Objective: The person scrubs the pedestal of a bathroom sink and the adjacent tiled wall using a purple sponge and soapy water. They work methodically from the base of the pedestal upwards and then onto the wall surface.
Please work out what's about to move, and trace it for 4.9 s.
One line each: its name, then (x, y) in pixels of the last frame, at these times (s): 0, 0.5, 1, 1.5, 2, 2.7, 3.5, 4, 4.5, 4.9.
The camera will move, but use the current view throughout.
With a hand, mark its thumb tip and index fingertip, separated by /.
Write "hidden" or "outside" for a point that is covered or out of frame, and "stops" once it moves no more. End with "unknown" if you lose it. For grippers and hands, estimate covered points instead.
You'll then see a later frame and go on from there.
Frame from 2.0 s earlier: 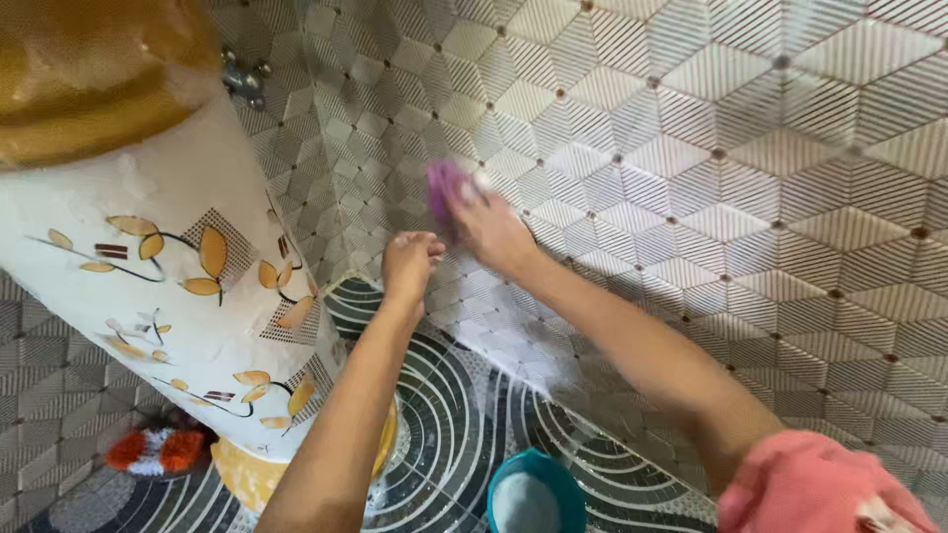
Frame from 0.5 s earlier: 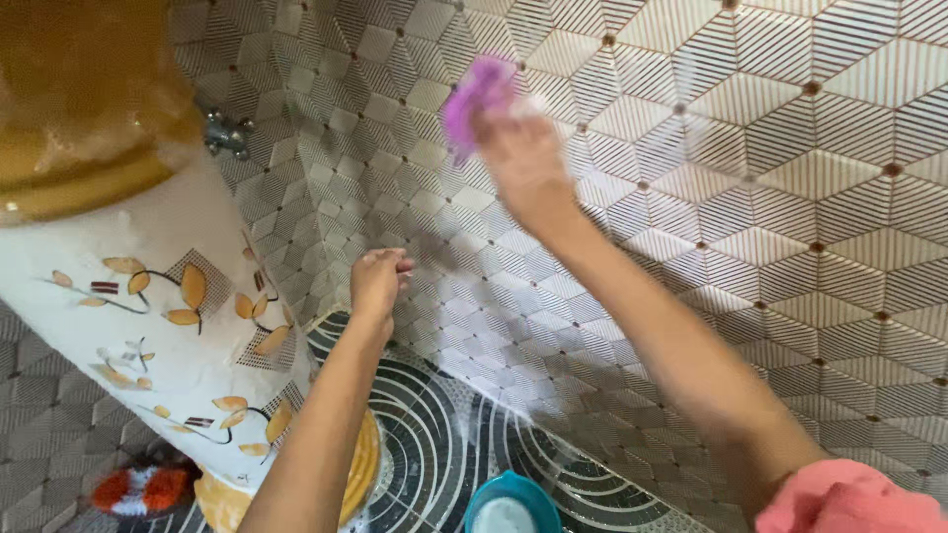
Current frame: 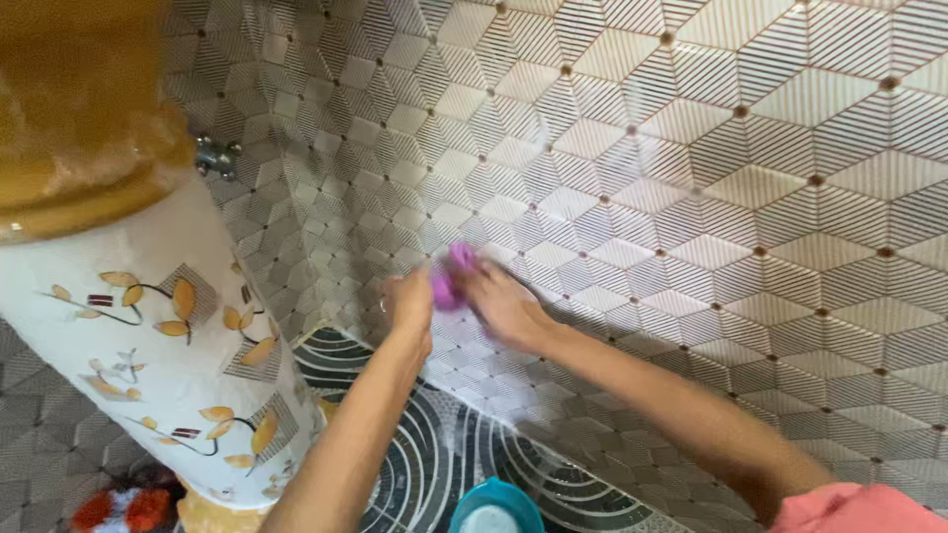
purple sponge: (450, 277) (408, 223) (521, 177) (522, 145) (392, 208) (404, 257) (489, 281) (424, 277) (617, 297) (472, 367)
left hand: (417, 271)/(416, 274) (413, 208)/(367, 197) (534, 201)/(521, 169) (534, 178)/(514, 144) (407, 203)/(391, 199) (420, 250)/(403, 254) (518, 296)/(495, 279) (456, 293)/(446, 293) (542, 285)/(502, 282) (484, 333)/(448, 352)
right hand: (470, 310)/(457, 290) (458, 317)/(459, 279) (495, 375)/(477, 352) (512, 407)/(502, 386) (512, 418)/(511, 410) (524, 429)/(509, 416) (520, 442)/(510, 428) (532, 450)/(534, 440) (539, 459)/(533, 447) (540, 462)/(531, 450)

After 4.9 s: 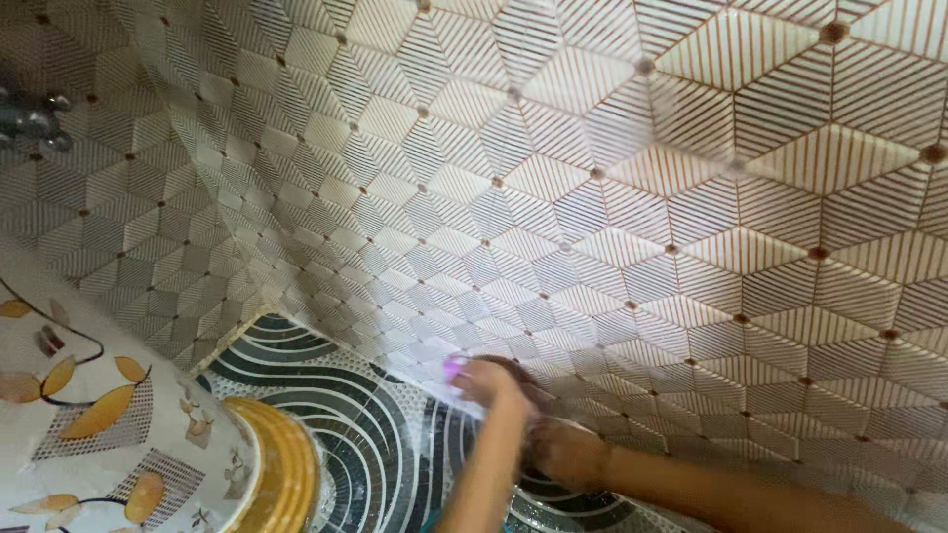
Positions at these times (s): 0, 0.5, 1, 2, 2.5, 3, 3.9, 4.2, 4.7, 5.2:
purple sponge: (458, 370) (418, 322) (463, 229) (434, 351) (387, 253) (419, 322) (399, 241) (427, 347) (426, 284) (514, 260)
left hand: (469, 330)/(429, 351) (445, 320)/(414, 321) (484, 244)/(442, 217) (435, 352)/(423, 358) (424, 277)/(386, 264) (444, 309)/(421, 310) (422, 257)/(386, 242) (444, 338)/(419, 346) (464, 283)/(418, 278) (549, 268)/(492, 229)
right hand: (545, 471)/(535, 456) (552, 471)/(540, 453) (557, 478)/(550, 463) (586, 488)/(591, 478) (537, 453)/(532, 426) (540, 437)/(534, 424) (552, 452)/(543, 438) (553, 450)/(539, 441) (558, 453)/(549, 440) (529, 421)/(515, 408)

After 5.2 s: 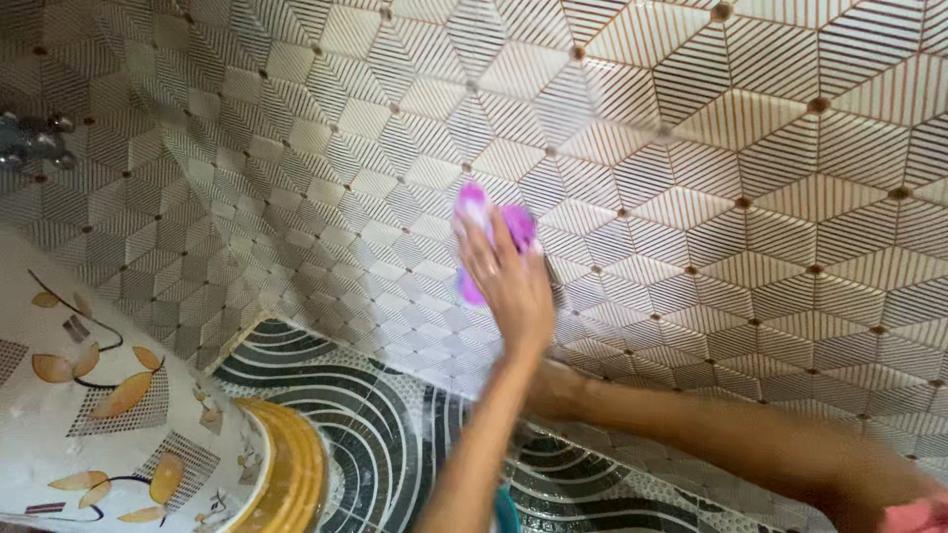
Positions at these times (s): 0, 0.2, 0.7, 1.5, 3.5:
purple sponge: (493, 237) (387, 202) (473, 270) (493, 329) (363, 257)
left hand: (524, 244)/(473, 210) (430, 224)/(384, 198) (484, 269)/(484, 260) (300, 161)/(309, 143) (305, 217)/(318, 203)
right hand: (516, 393)/(503, 383) (503, 343)/(489, 330) (512, 318)/(497, 260) (496, 331)/(444, 297) (381, 253)/(368, 224)

